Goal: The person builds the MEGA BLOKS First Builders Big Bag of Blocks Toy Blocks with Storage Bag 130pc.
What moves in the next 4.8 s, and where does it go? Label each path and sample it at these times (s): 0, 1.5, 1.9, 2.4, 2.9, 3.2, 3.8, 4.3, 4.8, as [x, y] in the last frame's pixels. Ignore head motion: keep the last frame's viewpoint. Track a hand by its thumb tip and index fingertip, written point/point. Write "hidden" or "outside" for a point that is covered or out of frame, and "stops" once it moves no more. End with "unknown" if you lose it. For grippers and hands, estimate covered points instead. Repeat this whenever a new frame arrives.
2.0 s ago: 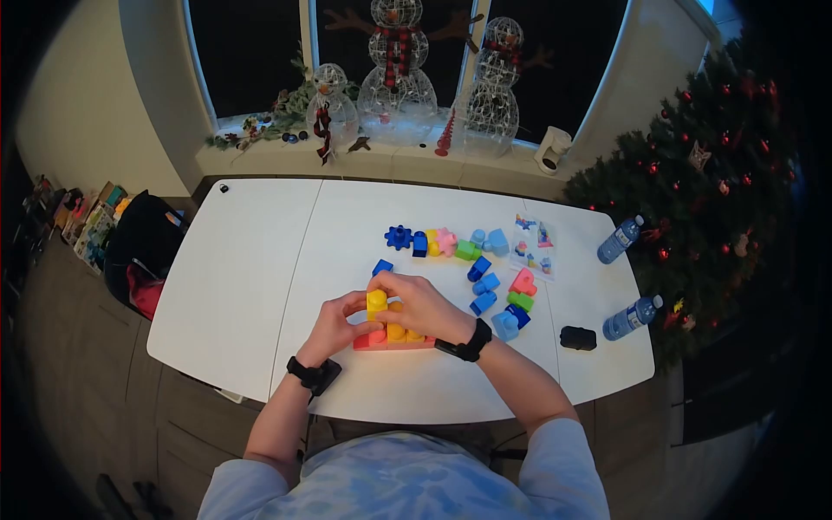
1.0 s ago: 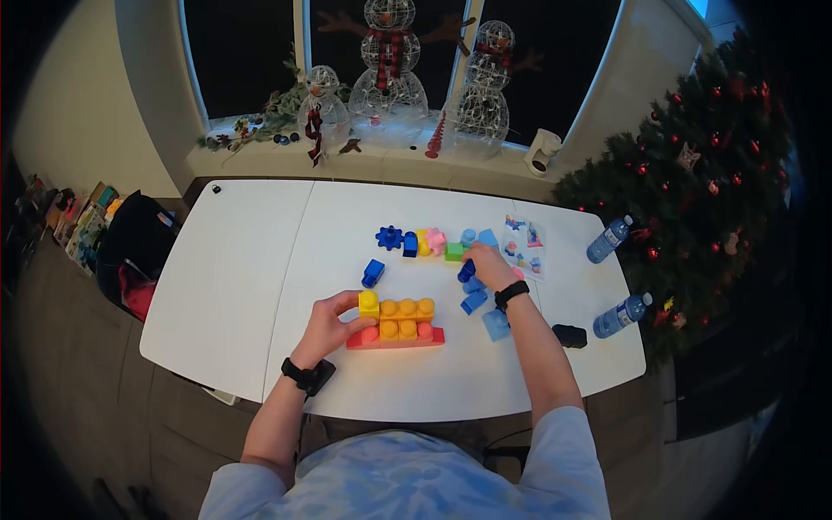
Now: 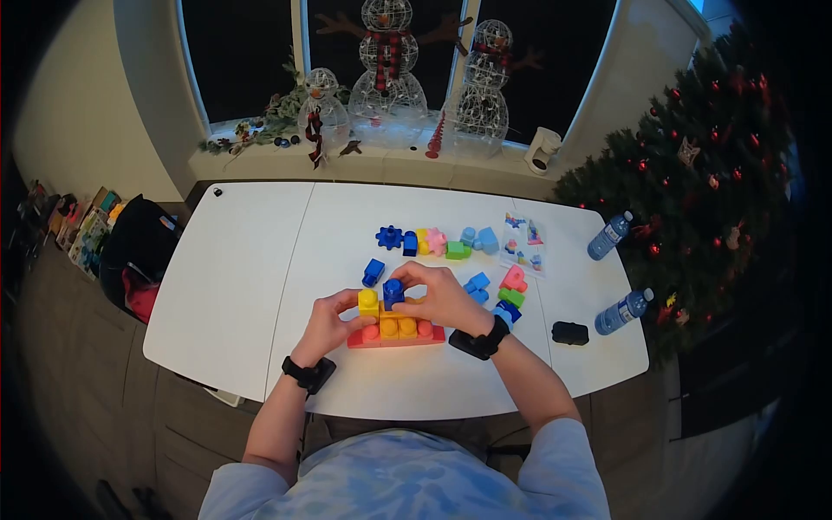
dark blue single block: [410, 243] [410, 252] [425, 257] [407, 297] stops
yellow single block: [422, 240] [422, 240] [422, 240] [422, 240] [422, 240] [422, 240] [422, 261] [440, 262] [425, 295]
right hand: [395, 305]/[393, 279] [415, 260]/[412, 253] [430, 270]/[426, 238] [411, 308]/[406, 282] [410, 310]/[409, 287] [427, 266]/[424, 234] [426, 257]/[421, 252] [439, 272]/[443, 261] [429, 305]/[425, 285]

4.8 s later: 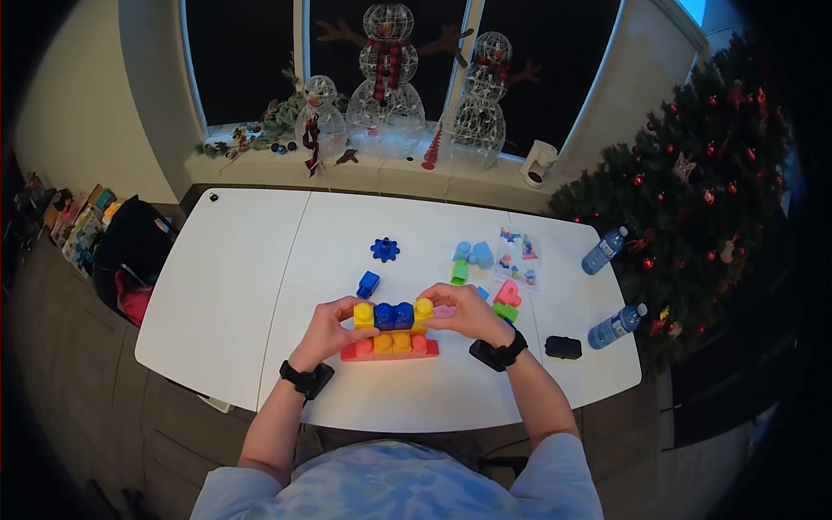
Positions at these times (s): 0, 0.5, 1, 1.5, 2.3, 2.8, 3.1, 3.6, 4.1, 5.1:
dark blue gear piece: [383, 248] [383, 248] [404, 256] [425, 264] [441, 279] stops
dark blue single block: [368, 283] [368, 283] [368, 283] [424, 290] [436, 301] [436, 301] [436, 301] [436, 301] [437, 297] [384, 292]
green single block: [459, 272] [459, 272] [459, 272] [459, 272] [463, 255] [357, 303] [352, 304] [360, 304] [354, 312] [364, 309]
left hand: [376, 330]/[373, 305] [375, 330]/[371, 305] [364, 333]/[358, 308] [361, 329]/[356, 306] [374, 316]/[372, 289] stops
right hand: [424, 319]/[420, 299] [420, 327]/[418, 302] [357, 277]/[358, 247] [422, 300]/[414, 287] [456, 258]/[463, 239] [365, 294]/[360, 268] [365, 300]/[358, 275] [395, 268]/[390, 239] [441, 292]/[430, 288] [388, 303]/[387, 279]

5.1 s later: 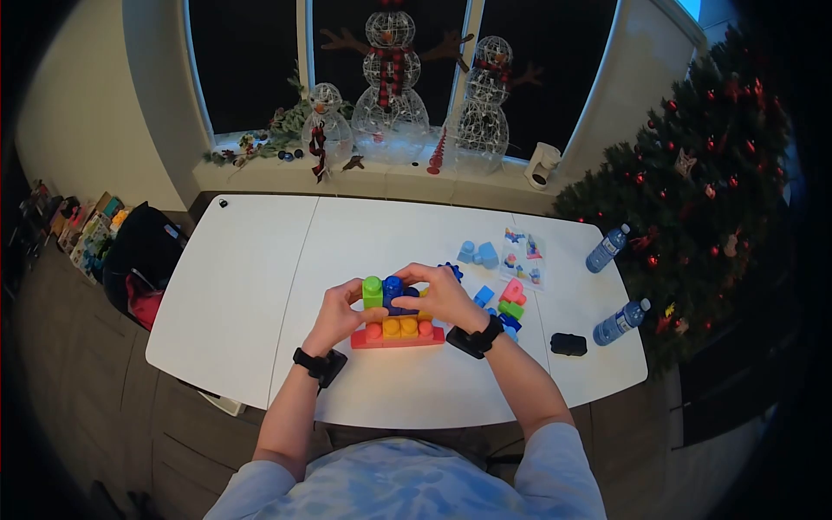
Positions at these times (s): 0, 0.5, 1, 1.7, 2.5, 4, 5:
dark blue single block: [510, 322] [508, 322] [507, 322] [495, 298] [413, 288] [412, 287] [399, 283]
green single block: [511, 309] [511, 309] [511, 309] [511, 309] [511, 309] [441, 282] [422, 287]
right hand: [395, 300]/[394, 277] [419, 286]/[416, 255] [515, 323]/[516, 312] [492, 307]/[494, 283] [414, 301]/[413, 275] [445, 292]/[442, 264] [433, 296]/[433, 261]

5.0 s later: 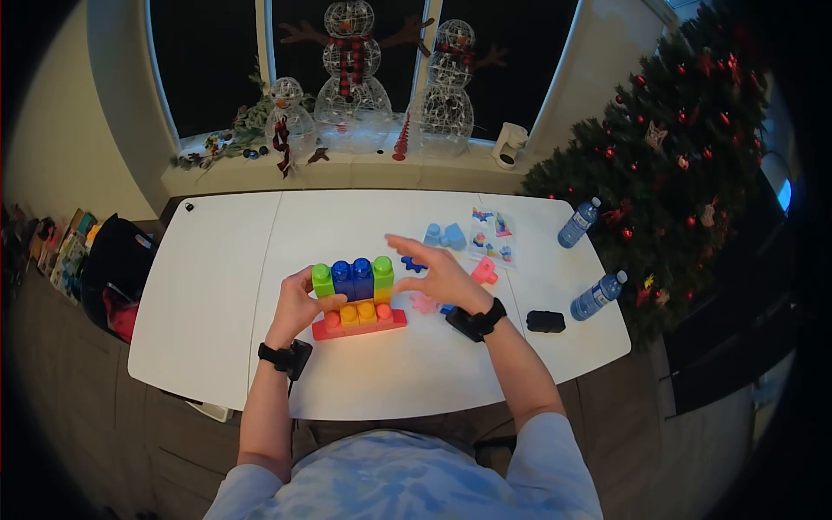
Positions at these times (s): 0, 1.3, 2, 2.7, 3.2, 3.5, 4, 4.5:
block structure with red base: [356, 303] [343, 276] stops
yellow single block: [326, 300] [315, 274] stops
dark blue single block: [346, 292] [331, 265] stops
dark blue single block: [364, 290] [349, 263] stops
yellow single block: [382, 291] [366, 263] stops
dark blue single block: [342, 273] [327, 244] [321, 251] stops
green single block: [322, 279] [310, 251] stops
dark blue single block: [361, 270] [345, 241] [340, 246] stops
green single block: [382, 272] [365, 243] stops
medium blue single block: [440, 274] [440, 274] [440, 274] [441, 276] [360, 216] [324, 229] [325, 234] [328, 235]
left hand: [344, 297]/[335, 277] [330, 267]/[322, 248] [328, 264]/[315, 234] [326, 261]/[315, 241] [329, 258]/[318, 234] [328, 257]/[318, 232] [330, 256]/[318, 232] [329, 250]/[319, 222]
right hand: [397, 280]/[393, 245] [442, 300]/[454, 284] [452, 295]/[448, 277] [451, 273]/[439, 267] [366, 231]/[367, 203] [330, 239]/[330, 214] [331, 242]/[332, 218] [452, 287]/[445, 264]

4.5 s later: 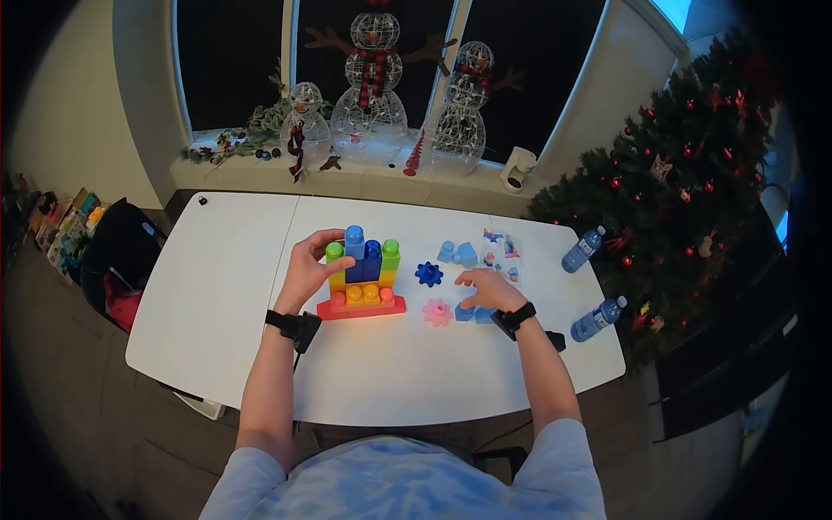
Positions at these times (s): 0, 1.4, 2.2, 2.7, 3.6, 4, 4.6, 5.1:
medium blue single block: [464, 312] [373, 242] [376, 250] stops
light blue rounded wide block: [465, 255] [465, 255] [470, 281] [473, 297] [372, 216] [367, 225] stops
light blue single block: [446, 251] [446, 251] [448, 252] [449, 286] hidden hidden hidden [446, 282]
right hand: [464, 302]/[458, 280] [374, 250]/[368, 227] [448, 259]/[442, 235] [479, 295]/[475, 275] [381, 220]/[378, 190] [370, 233]/[368, 203] [393, 221]/[393, 194] [447, 287]/[442, 270]

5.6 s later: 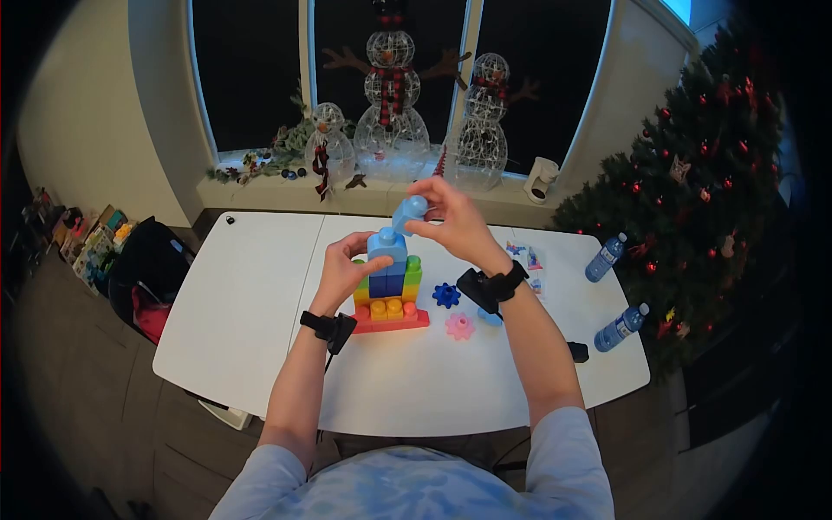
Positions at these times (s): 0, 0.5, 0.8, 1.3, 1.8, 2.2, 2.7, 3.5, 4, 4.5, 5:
pink gear piece: [460, 326] [460, 326] [460, 326] [460, 326] [460, 326] [460, 326] [460, 326] [460, 326] [460, 326] [475, 321] [466, 309]
dark blue gear piece: [446, 295] [446, 295] [446, 295] [446, 295] [457, 293] [485, 296] [469, 314] [419, 337] [428, 336] [440, 334] [440, 334]
light blue single block: [410, 213] [388, 226] stops
light blue block with peg: [490, 316] [490, 316] [490, 316] [486, 312] [525, 296] [524, 301] [495, 306] [431, 339] [435, 339] [438, 339] [442, 340]
coral pink block with peg: [519, 297] [519, 297] [519, 297] [519, 297] [519, 297] [519, 297] [519, 297] [513, 301] [520, 296] [520, 313] [494, 314]
left hand: [391, 259]/[380, 232] [390, 258]/[381, 235] [391, 260]/[381, 235] [432, 314]/[434, 296] [451, 302]/[455, 290] [475, 293]/[480, 283] [456, 308]/[461, 299] [411, 341]/[408, 329] [464, 323]/[461, 307] [472, 317]/[469, 313] [462, 308]/[468, 295]
right hand: [412, 220]/[414, 188] [388, 233]/[376, 201] [398, 236]/[385, 198] [492, 324]/[478, 299] [520, 295]/[521, 278] [521, 298]/[521, 280] [481, 317]/[491, 287] [506, 306]/[518, 281] [508, 304]/[522, 280] [504, 322]/[518, 296] [482, 329]/[489, 298]

